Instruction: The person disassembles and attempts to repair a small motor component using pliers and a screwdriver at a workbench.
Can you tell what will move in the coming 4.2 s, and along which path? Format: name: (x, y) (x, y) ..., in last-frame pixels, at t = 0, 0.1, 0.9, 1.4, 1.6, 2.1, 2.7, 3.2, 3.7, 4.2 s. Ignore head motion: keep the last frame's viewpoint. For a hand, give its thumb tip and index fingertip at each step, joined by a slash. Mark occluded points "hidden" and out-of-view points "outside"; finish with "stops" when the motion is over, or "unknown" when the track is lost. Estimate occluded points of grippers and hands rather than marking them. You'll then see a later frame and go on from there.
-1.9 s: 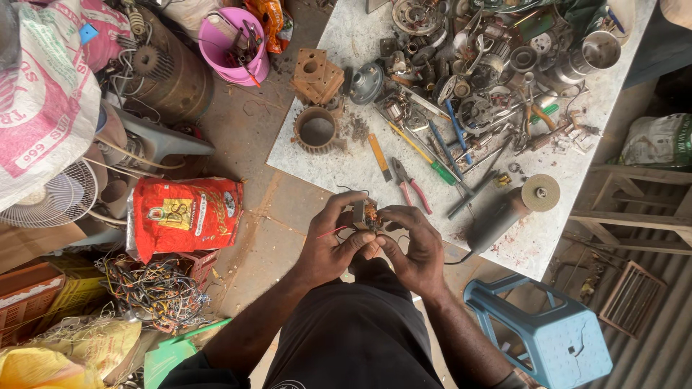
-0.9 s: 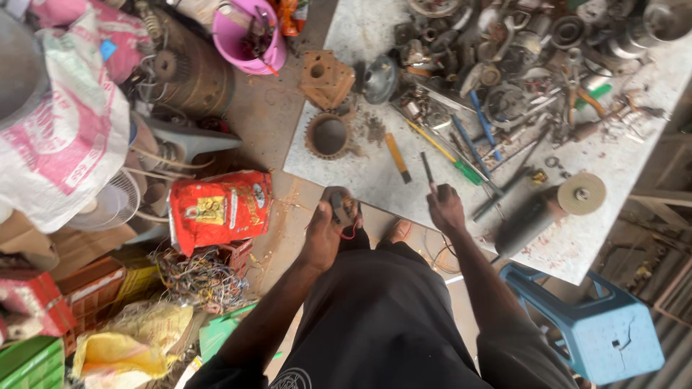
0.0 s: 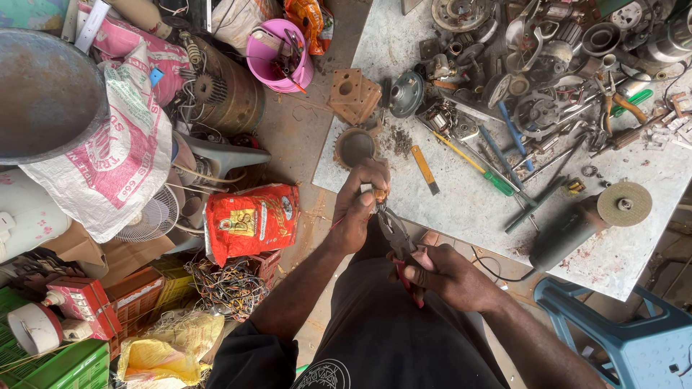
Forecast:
small copper-wound transformer with wires: (375, 194) (375, 199) (374, 217) (375, 222) (379, 207) (363, 218) (369, 226) (377, 212) (365, 186) (372, 191)
red-handled pliers: (400, 249) (400, 252) (397, 261) (395, 261) (398, 248) (385, 255) (389, 262) (392, 262) (409, 244) (404, 227)
left hand: (367, 195)/(383, 190) (371, 203)/(384, 197) (372, 226)/(381, 209) (380, 231)/(392, 208) (372, 238)/(375, 174) (331, 203)/(366, 207) (352, 206)/(378, 217) (366, 181)/(391, 210) (345, 144)/(375, 172) (345, 149)/(377, 166)
right hand: (404, 269)/(395, 271) (407, 271)/(394, 268) (407, 279)/(387, 276) (403, 281)/(385, 286) (392, 270)/(388, 275) (383, 280)/(384, 274) (382, 286)/(383, 285) (393, 286)/(387, 291) (404, 271)/(386, 261) (401, 250)/(397, 249)

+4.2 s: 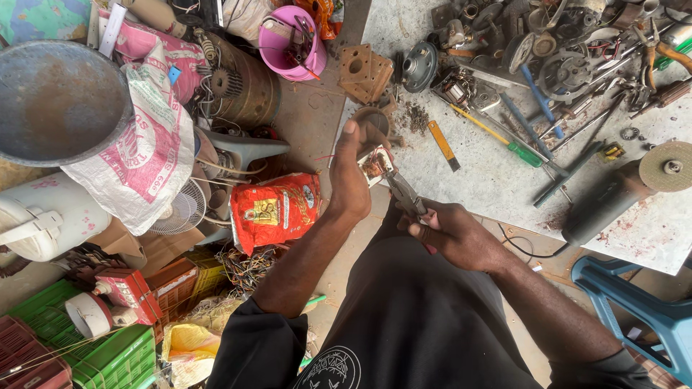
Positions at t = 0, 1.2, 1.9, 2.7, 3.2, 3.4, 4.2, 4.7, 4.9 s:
small copper-wound transformer with wires: (375, 166) (378, 168) (376, 176) (373, 168) (374, 169) (376, 164) (376, 170) (376, 182) (374, 186)
red-handled pliers: (411, 203) (412, 209) (411, 205) (489, 155) stops
long yellow screwdriver with green handle: (490, 132) (490, 132) (490, 132) (490, 132) (488, 124) (497, 128) (486, 201) (471, 205) (469, 210)
left hand: (345, 124)/(380, 142) (358, 132)/(384, 160) (358, 147)/(378, 169) (357, 141)/(376, 159) (358, 142)/(383, 159) (357, 139)/(384, 156) (357, 129)/(389, 164) (361, 139)/(390, 174) (359, 144)/(388, 178)
right hand: (409, 228)/(406, 227) (412, 236)/(407, 236) (409, 238)/(401, 234) (477, 181)/(489, 167) (510, 150)/(514, 139) (518, 163)/(522, 153) (557, 233)/(545, 209) (550, 226)/(535, 208) (543, 231)/(533, 212)

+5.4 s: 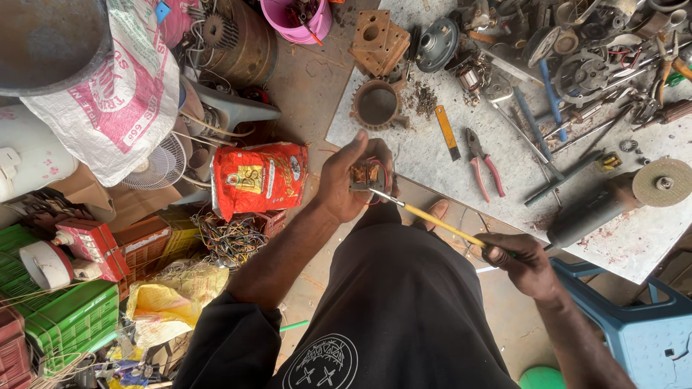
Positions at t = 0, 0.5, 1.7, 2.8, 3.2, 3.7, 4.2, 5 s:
small copper-wound transformer with wires: (368, 175) (373, 169) (387, 178) (399, 183) (404, 184) (411, 183) (409, 181) (406, 175)
red-handled pliers: (481, 161) (481, 161) (450, 205) (430, 218) (430, 227) (435, 231) (430, 222) (426, 220)
long yellow screwdriver with green handle: (451, 229) (501, 154) (521, 139) stops
left hand: (356, 133)/(382, 166) (355, 135)/(384, 166) (375, 138)/(394, 166) (400, 151)/(399, 176) (407, 154)/(407, 179) (422, 158)/(419, 181) (421, 155)/(408, 171) (419, 149)/(409, 165)
right hand: (491, 257)/(478, 243) (512, 186)/(518, 180) (448, 222)/(441, 218) (432, 242)/(430, 237) (428, 250)/(429, 255) (442, 253)/(412, 243) (422, 245)/(420, 246) (429, 236)/(410, 237)

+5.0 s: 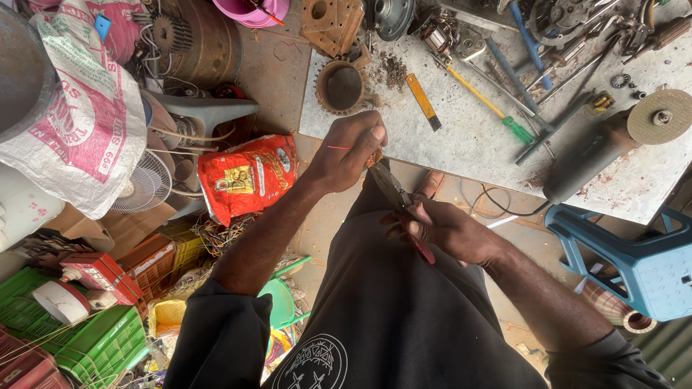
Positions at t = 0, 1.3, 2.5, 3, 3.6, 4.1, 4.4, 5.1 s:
small copper-wound transformer with wires: (373, 157) (370, 160) (360, 161) (374, 152) (372, 143) (381, 150) (381, 148) (350, 149)
red-handled pliers: (401, 202) (392, 217) (391, 168) (405, 164) (412, 161) (412, 173) (411, 178) (496, 129)
left hand: (380, 127)/(377, 144) (378, 134)/(368, 148) (357, 139)/(368, 151) (373, 125)/(385, 142) (368, 119)/(380, 127) (375, 125)/(378, 136) (373, 127)/(375, 134) (345, 127)/(359, 136)
right hand: (410, 215)/(394, 218) (389, 238)/(384, 240) (422, 173)/(406, 154) (425, 179)/(411, 149) (429, 185)/(419, 144) (425, 194)/(408, 148) (414, 197)/(404, 163) (465, 148)/(460, 135)

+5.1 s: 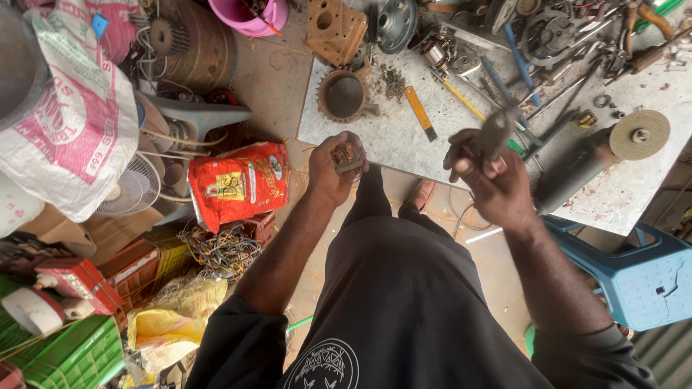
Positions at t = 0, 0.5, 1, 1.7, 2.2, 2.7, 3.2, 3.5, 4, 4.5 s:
small copper-wound transformer with wires: (346, 156) (363, 151) (363, 160) (375, 144) (394, 144) (396, 139) (395, 139) (391, 149) (399, 166) (403, 167)
red-handled pliers: (492, 146) (472, 140) (482, 125) (476, 131) stops
left hand: (342, 134)/(356, 144) (354, 123)/(368, 131) (339, 124)/(379, 140) (359, 136)/(382, 123) (378, 128)/(396, 132) (384, 144)/(390, 149) (391, 157)/(379, 150) (377, 154)/(393, 127) (379, 160)/(408, 140) (390, 165)/(414, 148)
right hand: (459, 163)/(454, 150) (459, 154)/(463, 156) (475, 143)/(486, 133) (424, 145)/(437, 127) (384, 176)/(406, 130) (398, 161)/(413, 134) (409, 151)/(415, 147) (410, 160)/(423, 132) (397, 187)/(402, 157) (401, 168)/(408, 157)

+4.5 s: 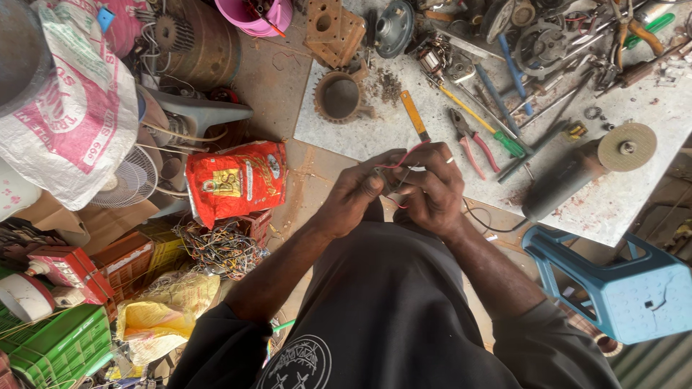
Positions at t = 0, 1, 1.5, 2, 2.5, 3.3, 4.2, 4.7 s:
small copper-wound transformer with wires: (391, 180) (342, 157) (347, 153) (331, 150) (328, 152) (327, 153) (314, 145) (275, 119)
long yellow screwdriver with green handle: (478, 118) (478, 118) (475, 121) (431, 220) (423, 221) (417, 222) (403, 239) (363, 259)
left hand: (378, 180)/(403, 160) (318, 149)/(348, 144) (321, 137)/(350, 140) (308, 131)/(333, 133) (304, 134)/(329, 130) (299, 134)/(328, 130) (289, 129)/(315, 123) (226, 106)/(256, 96)
right hand: (389, 182)/(395, 172) (469, 139)/(475, 127) (492, 142)/(498, 136) (466, 243)/(463, 226) (463, 241)/(455, 223) (453, 247)/(448, 227) (431, 279)/(424, 248) (399, 272)/(395, 235)

